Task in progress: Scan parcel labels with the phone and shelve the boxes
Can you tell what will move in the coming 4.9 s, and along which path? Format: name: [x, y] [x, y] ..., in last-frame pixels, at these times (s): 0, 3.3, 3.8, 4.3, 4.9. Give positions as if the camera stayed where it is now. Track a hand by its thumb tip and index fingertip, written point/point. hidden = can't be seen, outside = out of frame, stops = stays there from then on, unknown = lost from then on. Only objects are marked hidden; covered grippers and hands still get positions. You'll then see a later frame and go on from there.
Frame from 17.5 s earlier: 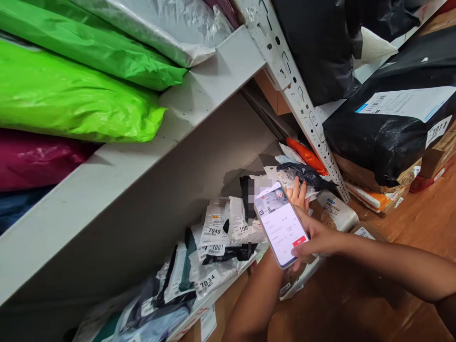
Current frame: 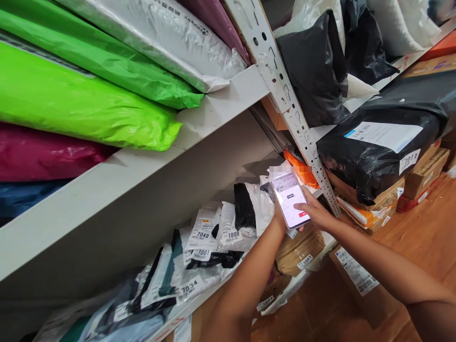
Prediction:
smartphone: [291, 200] [295, 198] [300, 201] [317, 216] [296, 213]
small black plastic mailer: hidden hidden [271, 188] [290, 213] [279, 203]
small white plastic mailer: hidden hidden [283, 174] [297, 183] [303, 186]
right hand: [291, 208]/[290, 190] [304, 217]/[296, 191] [306, 208]/[299, 195] [315, 220]/[305, 217] [289, 217]/[286, 210]

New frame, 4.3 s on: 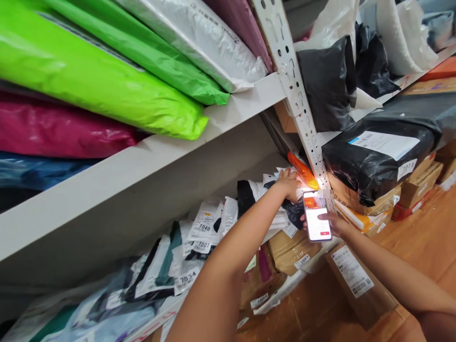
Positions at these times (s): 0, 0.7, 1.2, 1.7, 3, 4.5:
smartphone: [317, 217] [297, 212] [324, 219] [327, 222] [305, 200] [300, 182]
small black plastic mailer: [293, 210] [286, 195] stops
small white plastic mailer: [299, 184] [305, 188] [299, 185] [298, 187] [295, 172] [289, 165]
left hand: [296, 202]/[304, 188] [297, 183]/[304, 184] [301, 192]/[301, 182] [299, 192]/[296, 184] [285, 189]/[290, 190] [289, 189]/[295, 185]
right hand: [316, 220]/[306, 217] [290, 215]/[287, 209] [324, 221]/[309, 218] [329, 225]/[313, 222] [304, 196]/[298, 192] [297, 198]/[300, 175]

